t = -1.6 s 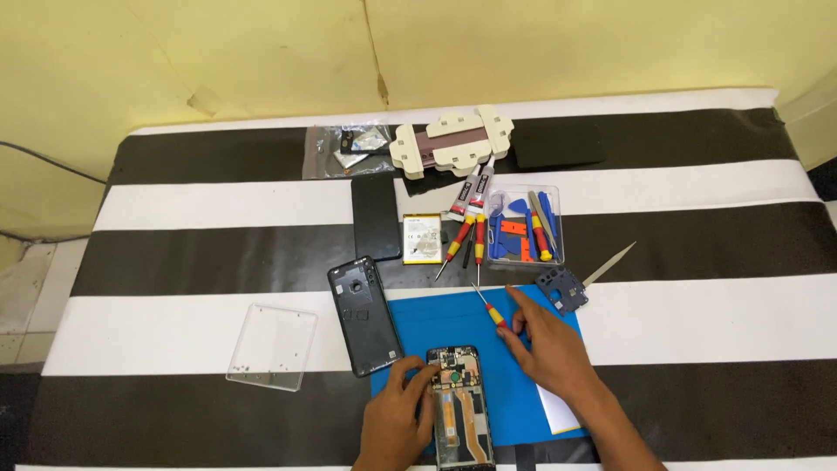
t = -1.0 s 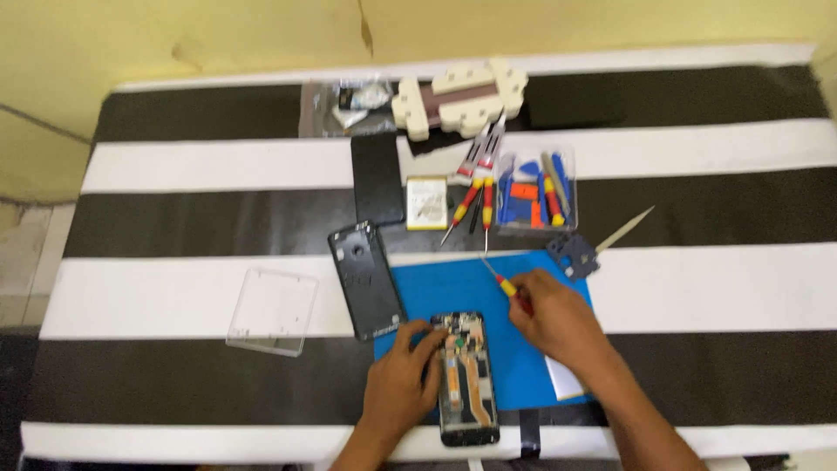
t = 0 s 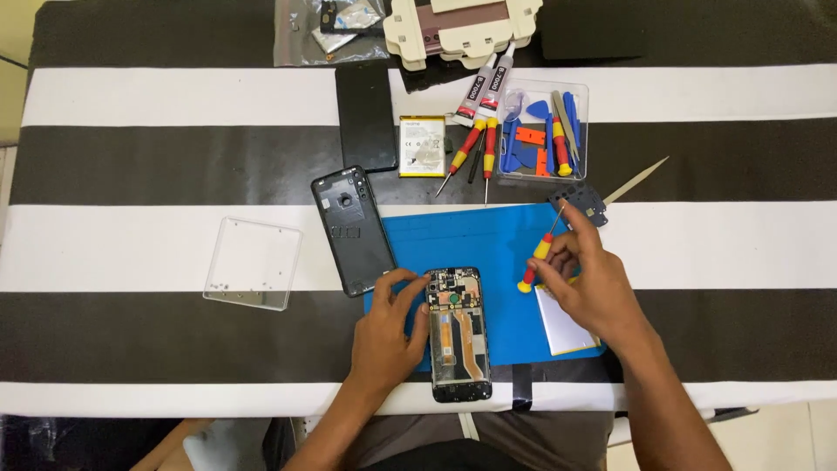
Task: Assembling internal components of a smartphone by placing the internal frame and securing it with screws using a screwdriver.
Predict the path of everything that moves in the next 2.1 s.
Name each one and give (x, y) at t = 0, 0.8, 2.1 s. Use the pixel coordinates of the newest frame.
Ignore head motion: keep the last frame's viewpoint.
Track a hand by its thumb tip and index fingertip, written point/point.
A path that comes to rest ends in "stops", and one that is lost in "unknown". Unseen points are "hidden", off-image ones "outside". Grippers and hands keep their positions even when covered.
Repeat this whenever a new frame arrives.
red and yellow precision screwdriver: (540, 253) (476, 217) (476, 217)
left hand: (424, 305)/(427, 278) (445, 314)/(461, 297) (443, 309)/(451, 288)
right hand: (532, 270)/(558, 204) (506, 289)/(495, 263) (520, 285)/(511, 259)

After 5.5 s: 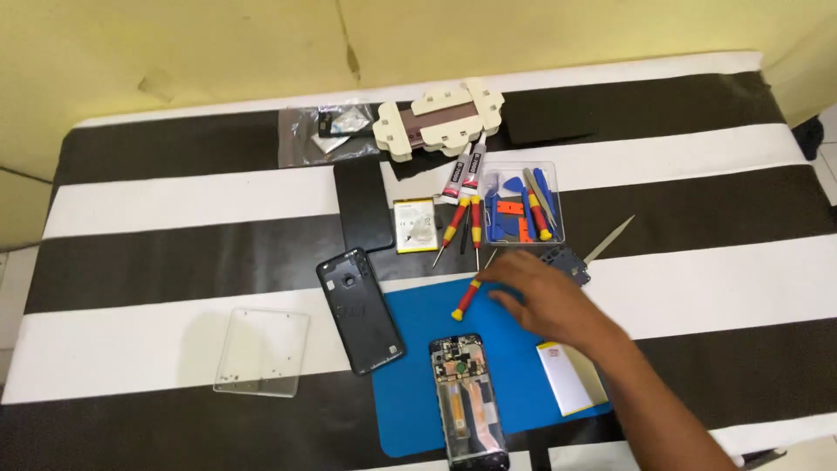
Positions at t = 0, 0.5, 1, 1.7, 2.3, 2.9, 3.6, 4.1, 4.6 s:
red and yellow precision screwdriver: (471, 290) (477, 321) (531, 330) (593, 301) (476, 312) (464, 323) (461, 297) stops
black plastic motherboard cover frame: (566, 266) (566, 266) (566, 266) (566, 266) (558, 271) (549, 278) (554, 284) (456, 361) (455, 363)
right hand: (494, 295)/(479, 283) (492, 315)/(462, 325) (518, 336)/(513, 308) (573, 319)/(636, 268) (551, 308)/(574, 257) (556, 310)/(561, 268) (552, 314)/(558, 250) (484, 387)/(456, 337) (480, 391)/(454, 344)

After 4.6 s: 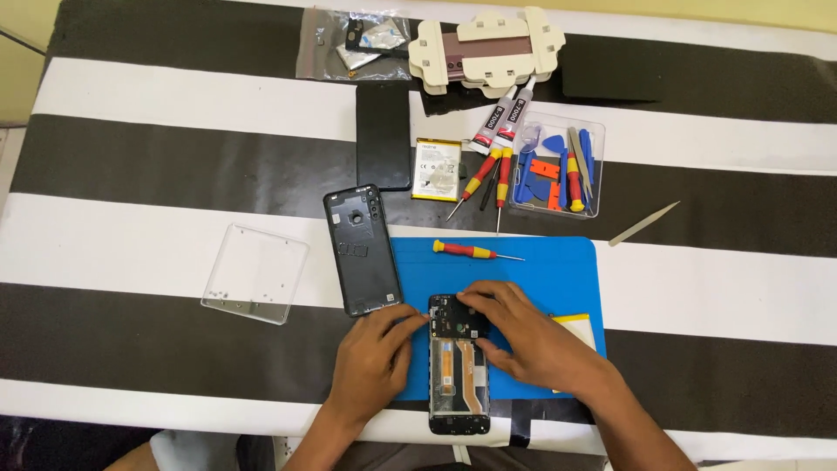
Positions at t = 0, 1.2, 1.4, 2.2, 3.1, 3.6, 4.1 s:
left hand: (405, 333)/(423, 315) (414, 347)/(431, 333) (417, 345)/(432, 331) (432, 334)/(446, 314) (430, 336)/(447, 316) (430, 338)/(445, 316) (415, 338)/(437, 310)

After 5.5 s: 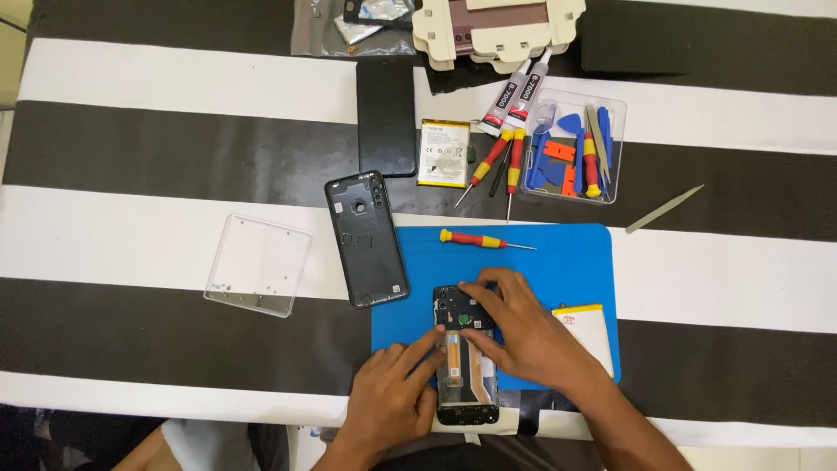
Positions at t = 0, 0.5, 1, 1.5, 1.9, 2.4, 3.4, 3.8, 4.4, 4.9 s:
black plastic motherboard cover frame: (463, 309) (462, 307) (464, 306) (461, 308) (462, 309) (467, 311) (468, 308) (469, 302) (467, 306) (485, 306)
left hand: (425, 380)/(443, 352) (425, 375)/(445, 349) (425, 372)/(444, 345) (427, 363)/(443, 323) (427, 359)/(444, 322) (445, 361)/(465, 318) (452, 347)/(473, 317) (455, 346)/(473, 317) (453, 356)/(472, 316) (436, 334)/(450, 298)
right hand: (463, 336)/(462, 284) (458, 335)/(457, 284) (458, 335)/(458, 285) (458, 332)/(453, 285) (460, 328)/(453, 285) (483, 330)/(470, 284) (515, 336)/(500, 295) (482, 328)/(478, 294) (513, 295)/(508, 268) (486, 252)/(473, 225)

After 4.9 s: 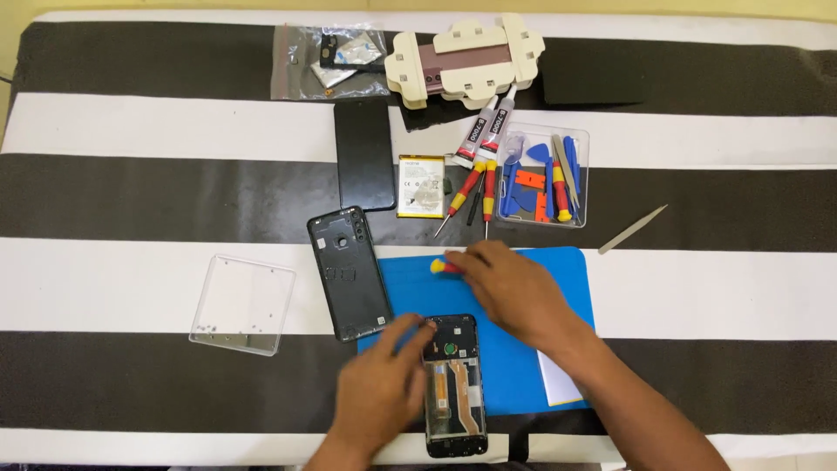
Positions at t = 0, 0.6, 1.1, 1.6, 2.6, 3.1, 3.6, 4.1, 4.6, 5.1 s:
red and yellow precision screwdriver: (458, 267) (532, 271) (538, 267) (544, 270) (542, 325) (546, 326) (533, 337) (549, 338) (542, 336) (515, 353)
left hand: (420, 362)/(432, 325) (263, 276)/(258, 267) (266, 271)/(264, 275) (381, 319)/(366, 306) (462, 338)/(459, 310) (463, 333)/(462, 307) (459, 324)/(457, 300) (470, 331)/(463, 295) (469, 331)/(461, 294) (460, 321)/(446, 296)
right hand: (465, 277)/(451, 251) (535, 280)/(550, 224) (538, 272)/(562, 216) (542, 283)/(571, 222) (536, 338)/(590, 301) (540, 343)/(598, 308) (526, 349)/(588, 330) (542, 347)/(608, 331) (535, 348)/(598, 326) (502, 360)/(540, 360)

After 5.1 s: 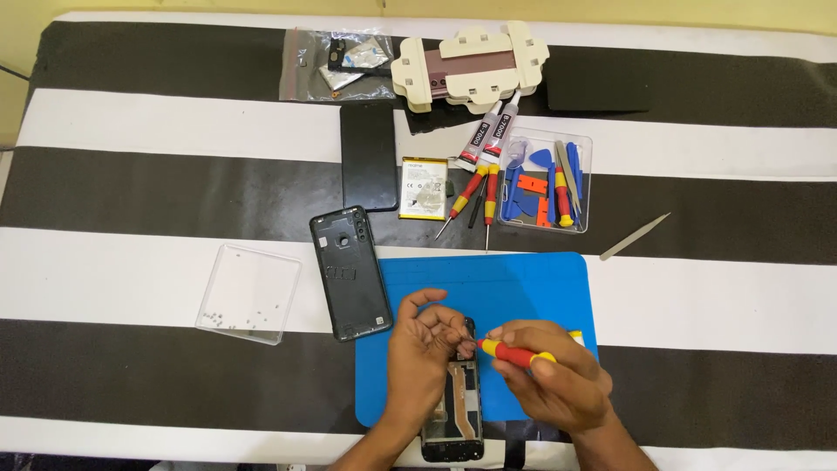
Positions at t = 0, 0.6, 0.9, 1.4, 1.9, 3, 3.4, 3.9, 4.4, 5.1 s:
red and yellow precision screwdriver: (513, 355) (514, 345) (519, 332) (523, 320) (462, 309) (445, 312) (434, 319) (421, 316) stops
left hand: (459, 323)/(446, 299) (451, 317)/(434, 300) (448, 320)/(428, 281) (408, 374)/(419, 346) (436, 380)/(430, 341) (442, 384)/(431, 343) stops
right hand: (499, 363)/(536, 362) (493, 353)/(547, 344) (498, 344)/(557, 321) (512, 332)/(556, 302) (456, 322)/(473, 288) (441, 325)/(454, 303) (445, 332)/(441, 318) (443, 313)/(419, 310) (423, 330)/(402, 318) (419, 337)/(408, 319)

